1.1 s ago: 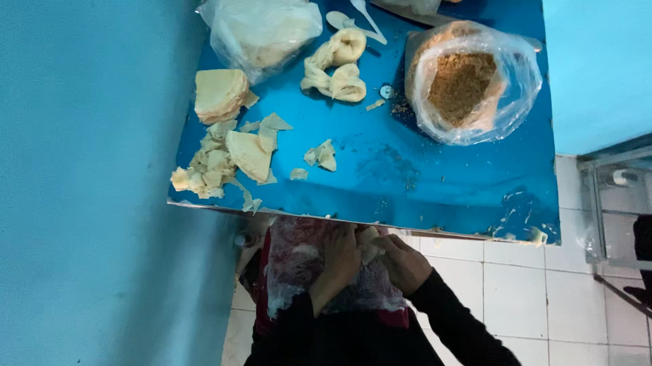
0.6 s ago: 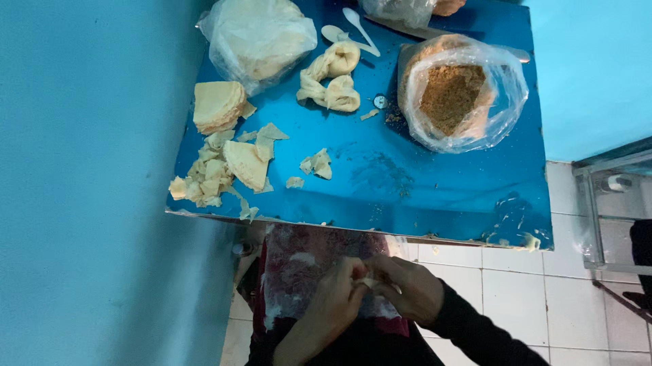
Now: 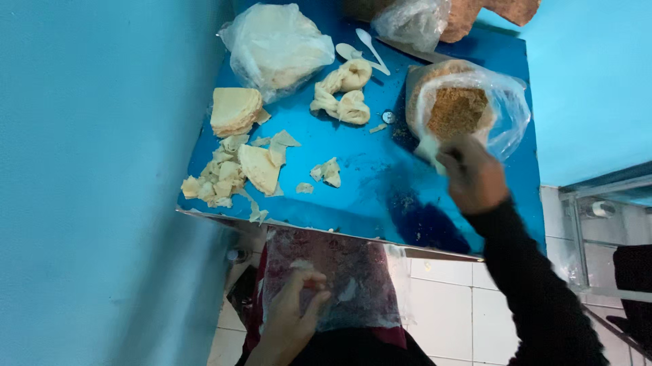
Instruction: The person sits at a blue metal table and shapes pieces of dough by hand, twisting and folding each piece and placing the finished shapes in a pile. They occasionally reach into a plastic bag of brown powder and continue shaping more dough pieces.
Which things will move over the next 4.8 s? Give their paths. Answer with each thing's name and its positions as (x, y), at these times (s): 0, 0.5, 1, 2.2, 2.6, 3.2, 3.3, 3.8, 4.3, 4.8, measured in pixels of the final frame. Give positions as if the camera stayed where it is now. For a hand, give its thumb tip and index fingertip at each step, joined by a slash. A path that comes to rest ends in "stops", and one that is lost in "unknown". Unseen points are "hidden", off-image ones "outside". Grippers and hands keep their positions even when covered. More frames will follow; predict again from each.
thin triangular dough wrapper: (430, 151) (427, 151) (414, 145) (370, 254) (371, 248) (373, 227) (373, 227) (373, 227) (372, 219) (373, 216)
left hand: (325, 294)/(318, 279) (311, 291)/(310, 283) (307, 291)/(305, 285) (365, 252)/(369, 248) (366, 239)/(364, 234) (357, 254)/(362, 232) (353, 259)/(358, 236) (352, 259)/(357, 238) (359, 242)/(362, 228) (357, 242)/(362, 228)
right hand: (443, 161)/(443, 155) (445, 170)/(440, 160) (423, 166)/(418, 160) (397, 243)/(395, 231) (391, 250)/(385, 241) (480, 268)/(471, 242) (521, 290)/(509, 259) (520, 285)/(499, 260) (387, 216)/(364, 197) (402, 232)/(376, 220)

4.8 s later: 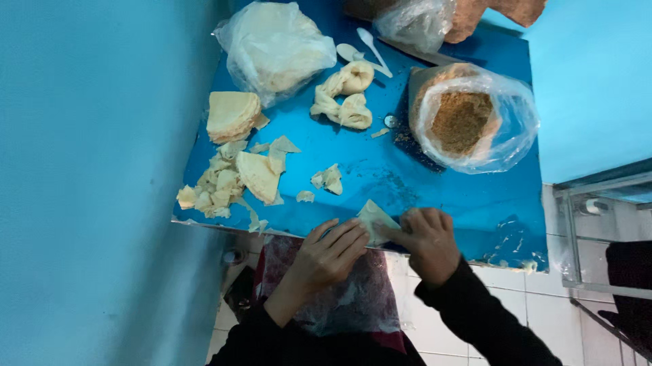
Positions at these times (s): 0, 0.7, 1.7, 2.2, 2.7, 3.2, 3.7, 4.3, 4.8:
thin triangular dough wrapper: (376, 223) (379, 225) (369, 220) (375, 222) (372, 215) (371, 211) (368, 211) (373, 207) (371, 211)
left hand: (360, 250)/(365, 235) (363, 249)/(366, 235) (351, 232)/(344, 231) (358, 234)/(351, 233) (356, 248)/(374, 233) (362, 232)/(364, 224) (369, 239)/(368, 229) (365, 217)/(363, 210) (364, 219)/(366, 218)
right hand: (406, 239)/(379, 227) (429, 122)/(448, 89) (387, 230)/(377, 223) (399, 224)/(400, 207) (397, 233)/(388, 211) (382, 243)/(380, 217) (386, 225)/(379, 201) (377, 214)/(378, 191) (378, 220)/(376, 194)

